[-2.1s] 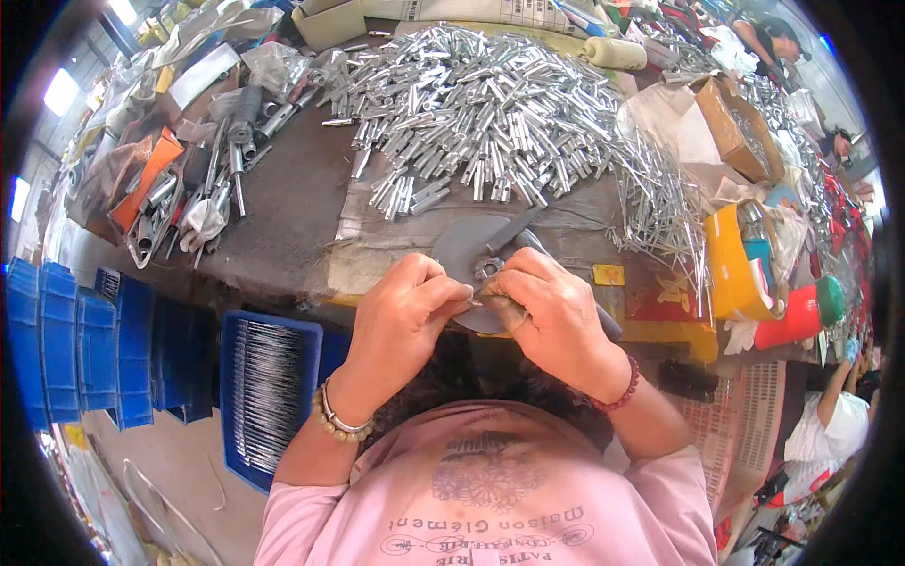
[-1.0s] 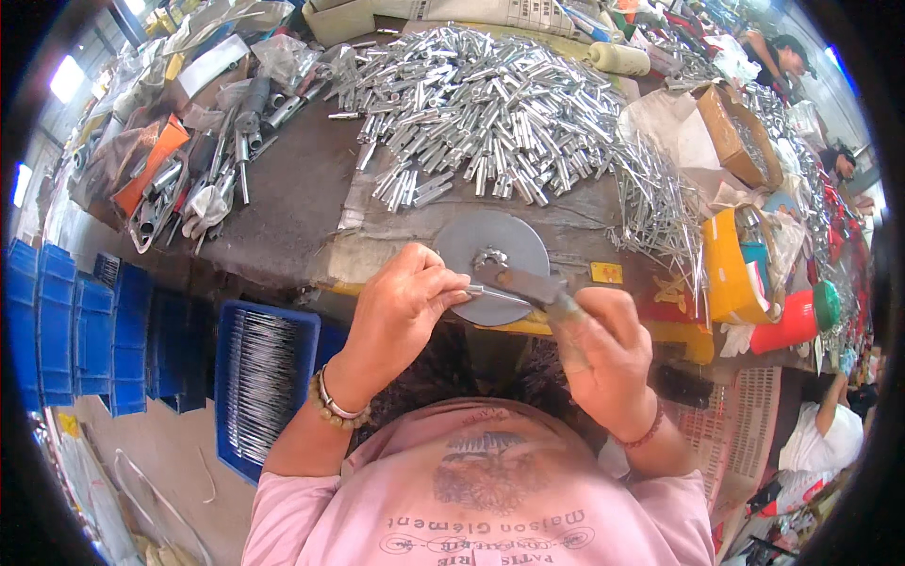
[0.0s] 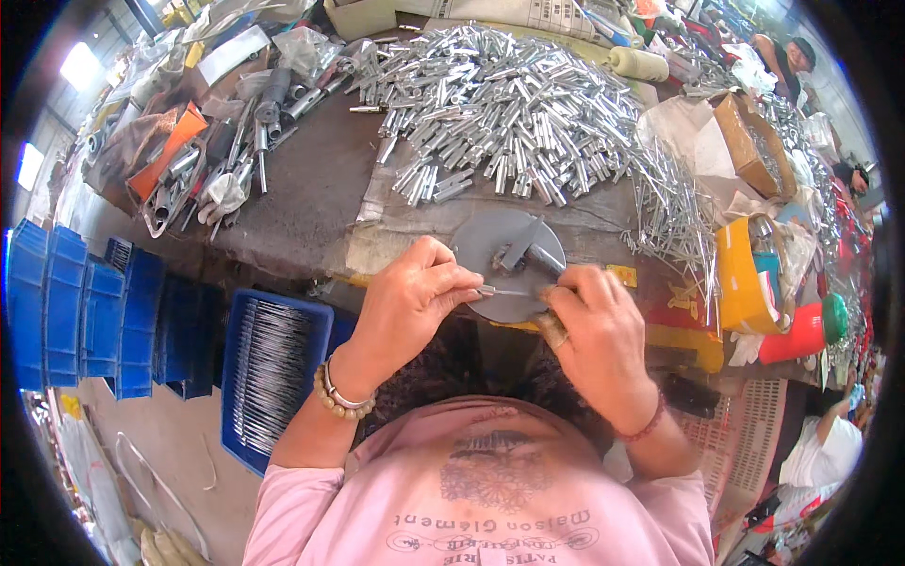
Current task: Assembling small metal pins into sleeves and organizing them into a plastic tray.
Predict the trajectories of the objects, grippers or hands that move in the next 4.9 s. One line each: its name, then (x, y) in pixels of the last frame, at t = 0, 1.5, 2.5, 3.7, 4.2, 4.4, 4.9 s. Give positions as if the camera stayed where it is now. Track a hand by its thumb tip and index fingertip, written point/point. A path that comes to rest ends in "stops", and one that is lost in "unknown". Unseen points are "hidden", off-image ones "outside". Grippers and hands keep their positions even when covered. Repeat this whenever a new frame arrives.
metal pin with sleeve attached: (498, 291) (249, 437) hidden hidden hidden hidden hidden
left hand: (469, 297)/(473, 280) (242, 433)/(233, 430) (244, 286)/(244, 286) (460, 282)/(471, 271) (472, 295)/(470, 274) (472, 297)/(473, 275) (476, 302)/(474, 285)
right hand: (551, 314)/(548, 293) (482, 363)/(472, 350) (485, 377)/(472, 358) (662, 274)/(663, 261) (559, 313)/(553, 296) (554, 314)/(545, 297) (553, 317)/(548, 303)

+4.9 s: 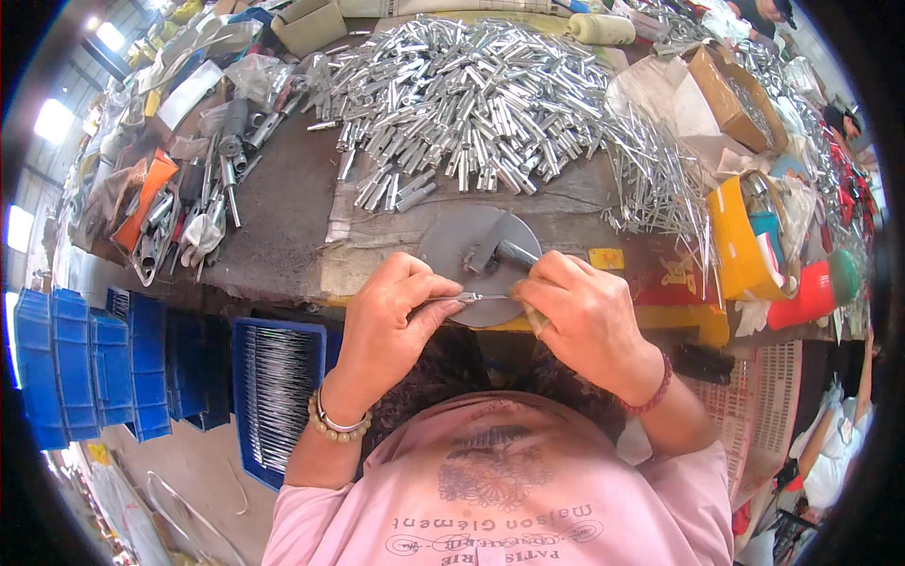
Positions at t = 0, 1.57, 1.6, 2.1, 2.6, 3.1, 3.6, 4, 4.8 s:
small dark hammer: (516, 256) (516, 256) (516, 256) (510, 284) (495, 269) (513, 265) (572, 224) (516, 273) (504, 293)
left hand: (455, 308)/(450, 290) (458, 306)/(458, 290) (459, 304)/(458, 289) (487, 291)/(474, 290) (489, 276)/(465, 276) (487, 270)/(473, 269) (500, 284)/(485, 280) (458, 294)/(455, 283) (453, 303)/(452, 288)
right hand: (537, 313)/(529, 300) (503, 291)/(504, 283) (498, 292)/(499, 285) (522, 287)/(516, 275) (502, 279)/(497, 260) (524, 281)/(514, 254) (591, 248)/(587, 228) (541, 301)/(531, 262) (535, 322)/(515, 284)

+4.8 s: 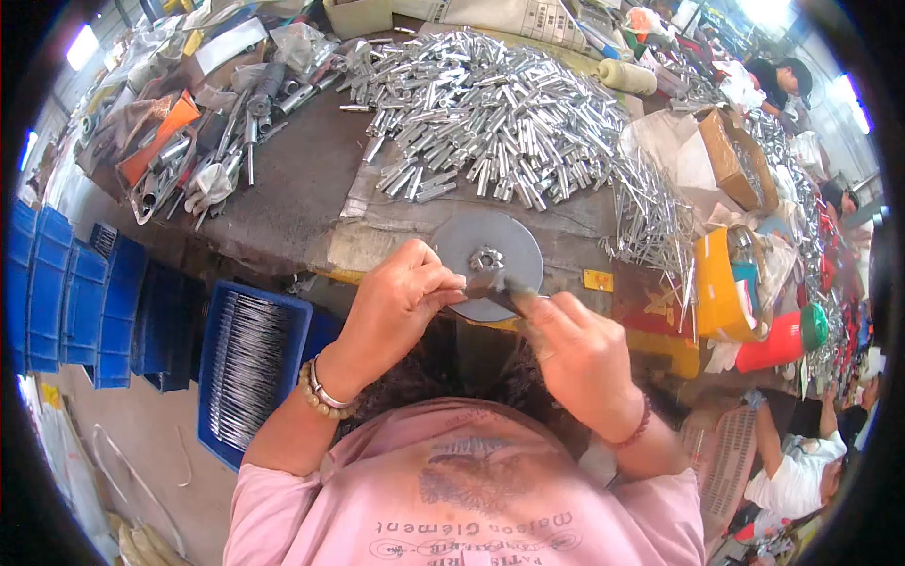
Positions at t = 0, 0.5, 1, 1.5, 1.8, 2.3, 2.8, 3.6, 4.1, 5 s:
small dark hammer: (506, 294) (556, 292) (551, 301) (510, 300) (522, 266) (542, 254) stops
silver metal sleeve: (461, 291) (465, 293) (467, 294) (461, 294) (467, 296) (462, 296) (463, 300) (260, 338) (220, 433) hidden
thin metal pin: (502, 294) (503, 295) (499, 297) (501, 297) (502, 298) (498, 308) (480, 344) (294, 369) (240, 443) hidden
left hand: (451, 299)/(453, 285) (450, 304)/(455, 286) (453, 302)/(457, 286) (453, 304)/(458, 288) (453, 303)/(452, 290) (446, 304)/(451, 285) (438, 310)/(439, 270) (273, 346)/(251, 325) (216, 433)/(214, 434) (355, 201)/(355, 178)
right hand: (529, 326)/(517, 288) (550, 323)/(549, 268) (554, 324)/(568, 272) (536, 329)/(526, 275) (532, 289)/(534, 250) (531, 317)/(536, 290) (484, 377)/(477, 365) (470, 358)/(455, 345) (464, 357)/(454, 349) (488, 373)/(474, 354)

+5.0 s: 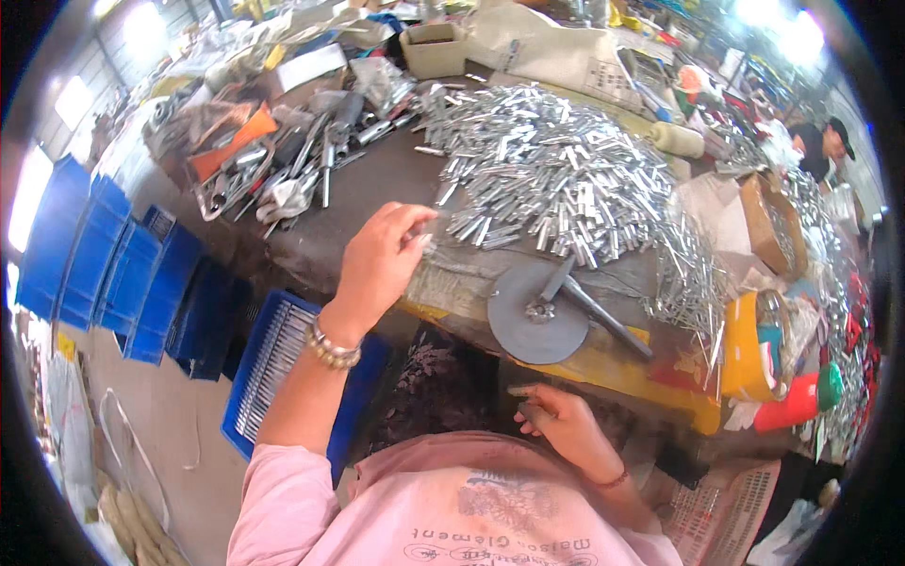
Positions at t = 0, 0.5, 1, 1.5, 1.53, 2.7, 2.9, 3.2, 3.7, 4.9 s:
silver metal sleeve: hidden (445, 219) (436, 247) (524, 326) (521, 327) (519, 330) (519, 330) (514, 335) (520, 333) (521, 330)
thin metal pin: hidden hidden hidden (681, 373) (681, 373) (539, 335) (530, 333) (551, 343) (557, 340) (533, 333)
left hand: (426, 237)/(429, 216) (435, 227)/(460, 203) (442, 259)/(443, 201) (516, 335)/(526, 320) (513, 334)/(522, 319) (502, 333)/(512, 318) (500, 336)/(512, 321) (499, 338)/(509, 324) (505, 336)/(513, 324) (504, 336)/(516, 321)
right hand: (524, 411)/(513, 392) (552, 425)/(549, 399) (709, 357)/(724, 339) (691, 357)/(712, 332) (692, 355)/(712, 331) (561, 346)/(557, 344) (552, 350)/(548, 345) (628, 317)/(627, 307) (632, 305)/(636, 297) (551, 342)/(549, 335)

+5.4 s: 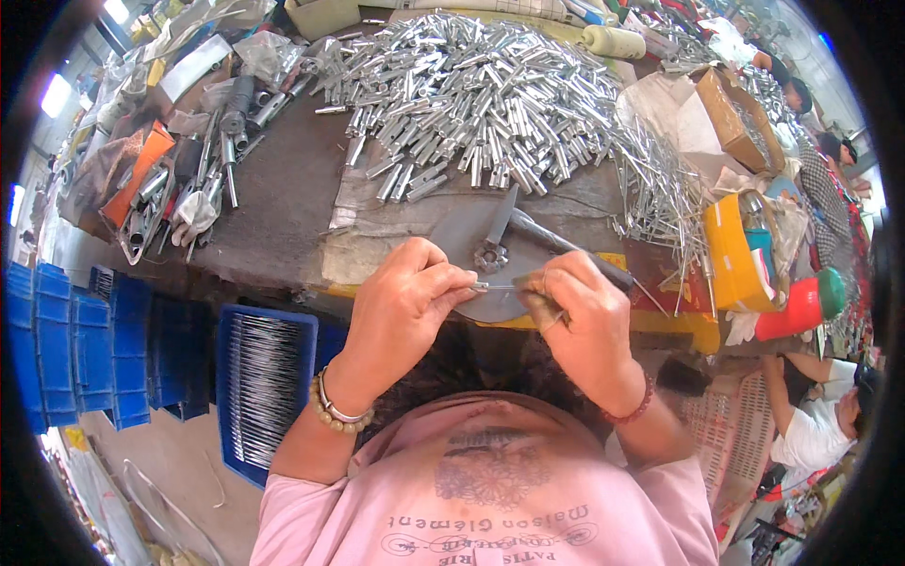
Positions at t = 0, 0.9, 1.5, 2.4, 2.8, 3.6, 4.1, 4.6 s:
small dark hammer: (546, 238) (546, 238) (546, 238) (534, 228) (558, 276) (528, 261) (540, 267) (540, 267)
silver metal sleeve: (478, 286) (479, 286) (478, 289) (478, 290) (477, 286) (476, 289) (469, 295) (450, 300)
thin metal pin: (505, 287) (499, 289) (503, 287) (518, 292) (514, 286) (514, 289) (490, 335) (469, 349)
left hand: (463, 294)/(468, 276) (465, 293)/(465, 277) (464, 296)/(471, 277) (464, 301)/(467, 284) (461, 295)/(461, 277) (457, 297)/(462, 282) (453, 304)/(460, 274) (455, 327)/(436, 281)
right hand: (529, 296)/(533, 286) (528, 292)/(519, 275) (499, 278)/(481, 240) (566, 264)/(551, 227) (572, 310)/(566, 279) (553, 293)/(537, 253) (507, 365)/(507, 344) (474, 372)/(470, 365)

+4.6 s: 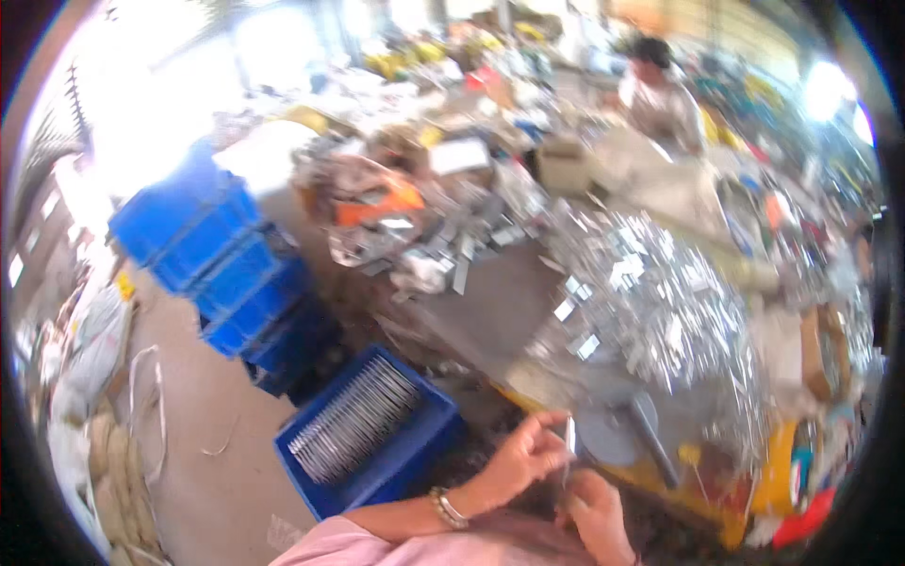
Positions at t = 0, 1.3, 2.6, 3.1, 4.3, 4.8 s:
silver metal sleeve: (570, 436) (407, 430) (430, 436) (412, 442) (291, 452) (290, 453)
thin metal pin: (564, 475) (427, 465) (443, 469) (425, 475) (307, 466) (305, 471)
left hand: (565, 455)/(565, 420) (408, 445)/(407, 408) (432, 451)/(433, 417) (413, 455)/(414, 420) (306, 487)/(299, 481) (308, 488)/(296, 481)
right hand: (558, 492)/(557, 488) (436, 483)/(430, 481) (447, 488)/(440, 483) (433, 494)/(427, 491) (315, 476)/(318, 475) (314, 476)/(319, 478)

